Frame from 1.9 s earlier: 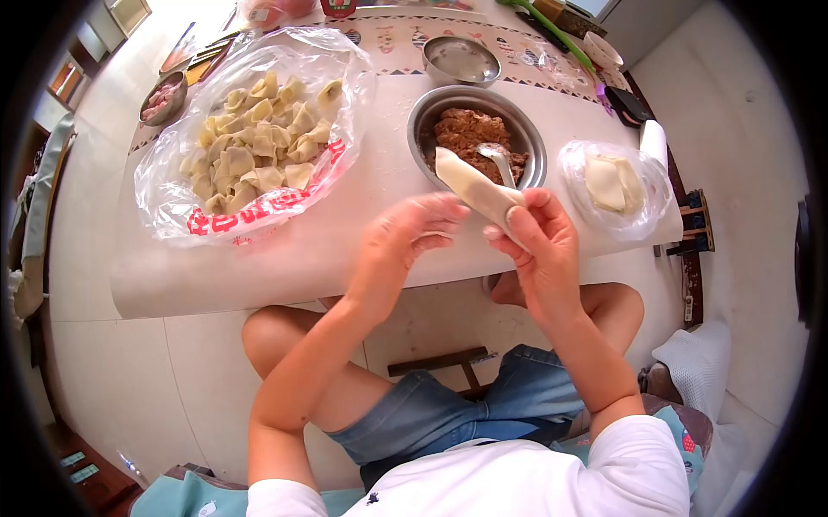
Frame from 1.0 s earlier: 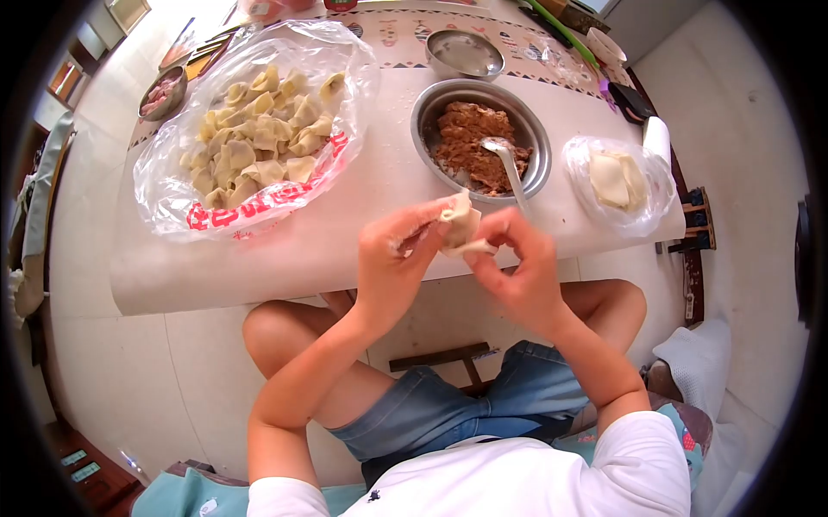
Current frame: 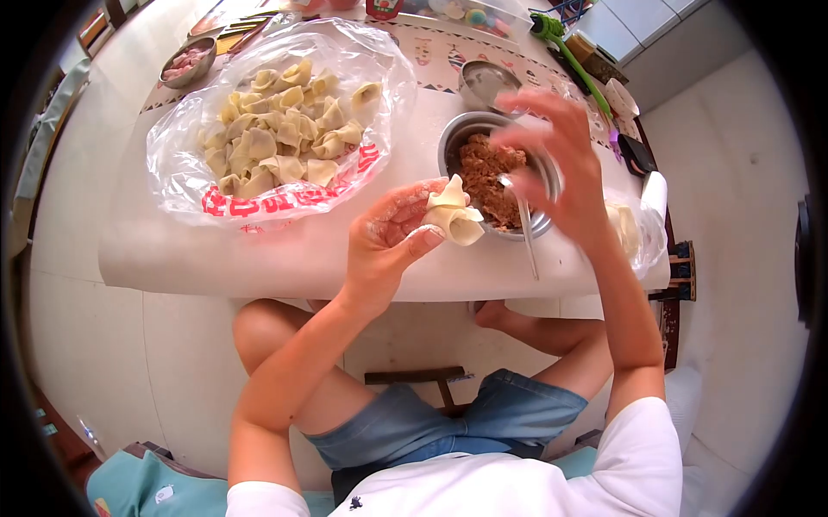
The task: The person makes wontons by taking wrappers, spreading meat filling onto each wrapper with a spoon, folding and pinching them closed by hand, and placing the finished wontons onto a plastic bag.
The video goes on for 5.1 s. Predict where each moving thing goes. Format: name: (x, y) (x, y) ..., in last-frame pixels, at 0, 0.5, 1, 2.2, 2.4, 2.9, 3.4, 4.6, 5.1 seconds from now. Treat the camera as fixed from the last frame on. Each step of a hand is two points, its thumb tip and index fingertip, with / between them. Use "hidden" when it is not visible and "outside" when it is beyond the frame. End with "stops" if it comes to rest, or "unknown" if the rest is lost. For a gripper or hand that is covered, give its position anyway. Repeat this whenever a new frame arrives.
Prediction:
metal spoon: (524, 217) (524, 217) (524, 217) (524, 217) (524, 217) (524, 217) (524, 217) (544, 215) (484, 243)
pale wonton wrapper: (453, 216) (461, 228) (466, 239) hidden hidden hidden hidden hidden hidden
pale wonton wrapper: hidden hidden hidden hidden hidden (612, 222) (547, 294) (440, 241) (440, 235)
left hand: (440, 232)/(434, 181) (449, 251)/(451, 198) (454, 260)/(441, 203) (469, 221)/(497, 229) (507, 298)/(515, 296) (505, 291)/(515, 292) (505, 295)/(531, 286) (409, 215)/(450, 197) (396, 205)/(452, 195)
right hand: (499, 178)/(504, 145) (477, 235)/(478, 224) (476, 242)/(478, 213) (583, 226)/(584, 204) (587, 237)/(591, 225) (602, 231)/(606, 231) (604, 250)/(593, 255) (574, 222)/(562, 214) (535, 290)/(531, 274)

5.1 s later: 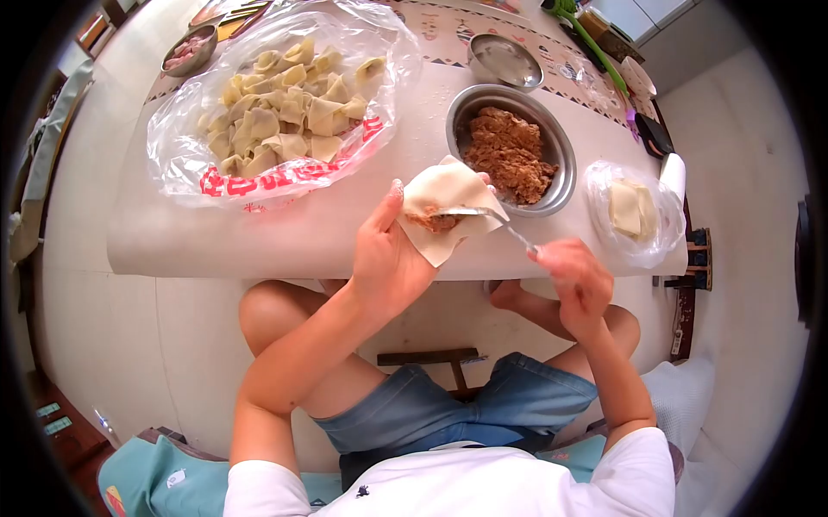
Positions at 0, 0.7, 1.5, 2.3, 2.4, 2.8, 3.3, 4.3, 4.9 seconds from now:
metal spoon: (494, 217) (502, 217) (538, 222) (546, 204) (564, 197) (566, 196) (542, 200) (533, 182) (533, 182)
pale wonton wrapper: (448, 209) (450, 214) (459, 210) (455, 220) (454, 217) (455, 214) (458, 224) (471, 226) (462, 213)
left hand: (400, 178)/(460, 167) (408, 172)/(473, 172) (418, 183)/(472, 180) (416, 180)/(479, 181) (411, 181)/(472, 183) (409, 185)/(459, 181) (419, 186)/(471, 187) (431, 193)/(494, 191) (456, 218)/(470, 189)
right hand: (550, 269)/(545, 252) (541, 276)/(539, 268) (594, 216)/(568, 213) (598, 200)/(575, 197) (615, 201)/(595, 195) (630, 228)/(612, 210) (571, 246)/(570, 233) (477, 277)/(478, 266) (480, 260)/(495, 243)

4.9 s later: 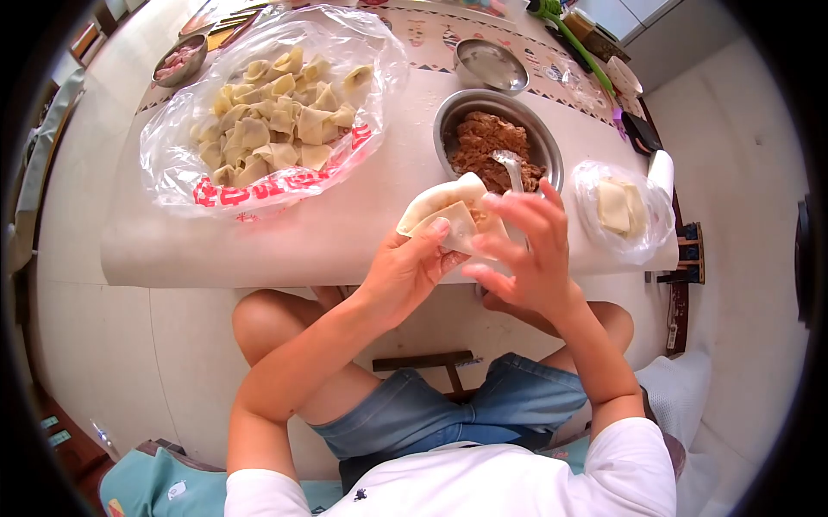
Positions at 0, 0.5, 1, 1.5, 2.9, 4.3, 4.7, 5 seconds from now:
pale wonton wrapper: (450, 217) (464, 209) (483, 217) (498, 217) (467, 241) (448, 200) stops
left hand: (445, 222)/(458, 193) (457, 227)/(472, 200) (454, 222)/(443, 196) (436, 210)/(459, 205) (461, 226)/(466, 213) (432, 210)/(437, 166) (428, 212)/(439, 176) (422, 198)/(438, 178)
right hand: (470, 262)/(483, 245) (495, 216)/(511, 219) (503, 235)/(528, 239) (545, 210)/(562, 216) (480, 267)/(473, 272) (465, 236)/(458, 201) (470, 215)/(445, 200) (469, 216)/(463, 214)

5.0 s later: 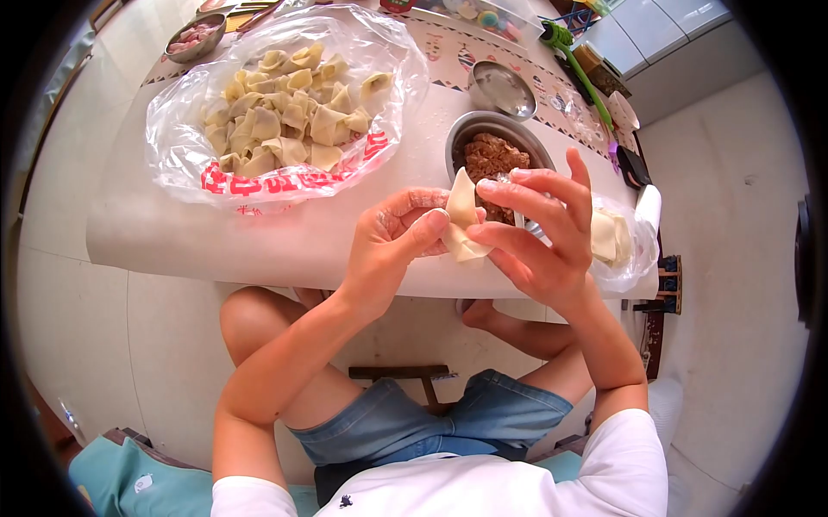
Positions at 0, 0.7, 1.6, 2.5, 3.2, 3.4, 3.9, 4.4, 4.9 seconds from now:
metal spoon: (520, 217) (520, 217) (520, 217) (520, 217) (520, 217) (520, 217) (535, 203) (526, 210) (546, 215)
pale wonton wrapper: hidden hidden hidden (606, 235) (605, 228) (507, 275) (428, 219) stops
left hand: (443, 213)/(457, 195) (456, 239)/(453, 200) (449, 230)/(480, 239) (466, 227)/(492, 246) (493, 249)/(526, 260) (489, 274)/(510, 258) (422, 215)/(434, 196) (394, 198)/(424, 179) (389, 192)/(430, 172)
right hand: (483, 235)/(481, 233) (483, 230)/(486, 209) (584, 166)/(583, 156) (603, 244)/(601, 246) (650, 193)/(635, 186) (529, 231)/(522, 224) (541, 233)/(543, 220) (529, 239)/(532, 226) (607, 224)/(578, 218)

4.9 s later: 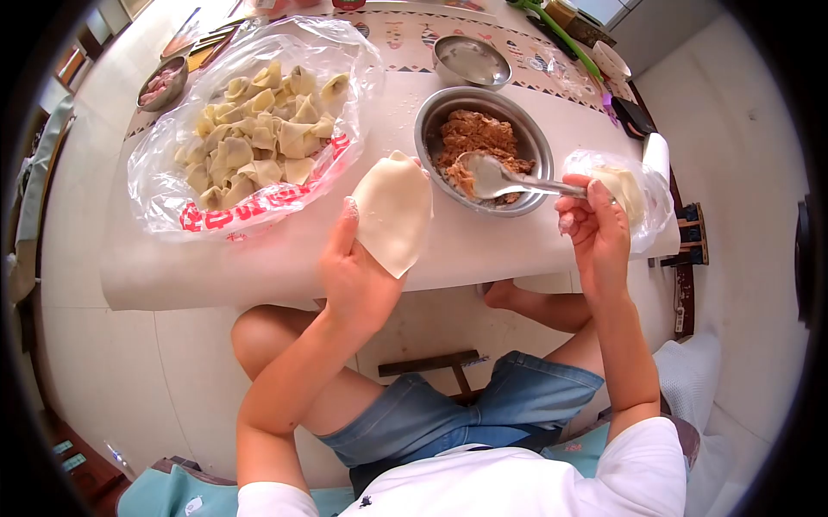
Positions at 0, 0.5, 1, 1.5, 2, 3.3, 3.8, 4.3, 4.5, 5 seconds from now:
metal spoon: (530, 185) (526, 195) (458, 246) (491, 245) (466, 274) (495, 182) (490, 188) stops
pale wonton wrapper: (392, 213) (399, 217) (407, 221) (410, 221) (410, 221) (405, 214) (422, 228) (425, 237) (429, 224) (432, 220)
right hand: (599, 184)/(567, 182) (556, 207)/(548, 194) (500, 313)/(499, 287) (568, 261)/(534, 247) (504, 324)/(497, 321) (507, 247)/(505, 202) (421, 311)/(416, 272) (447, 280)/(456, 277) (453, 258)/(471, 254) (469, 246)/(487, 240)

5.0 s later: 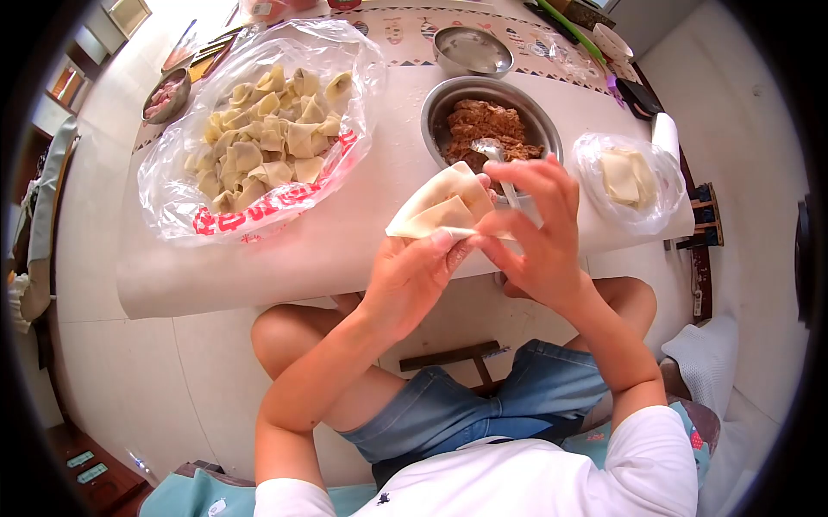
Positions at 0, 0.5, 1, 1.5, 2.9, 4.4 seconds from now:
pale wonton wrapper: (442, 209) (440, 217) (452, 218) (437, 190) (451, 222) hidden
left hand: (442, 226)/(459, 184) (426, 211)/(446, 192) (444, 220)/(444, 202) (431, 211)/(425, 161) (446, 235)/(426, 184) (449, 211)/(481, 214)
right hand: (482, 233)/(499, 226) (479, 229)/(491, 216) (468, 256)/(476, 242) (496, 44)/(495, 47) (464, 211)/(461, 188) (621, 182)/(623, 185)

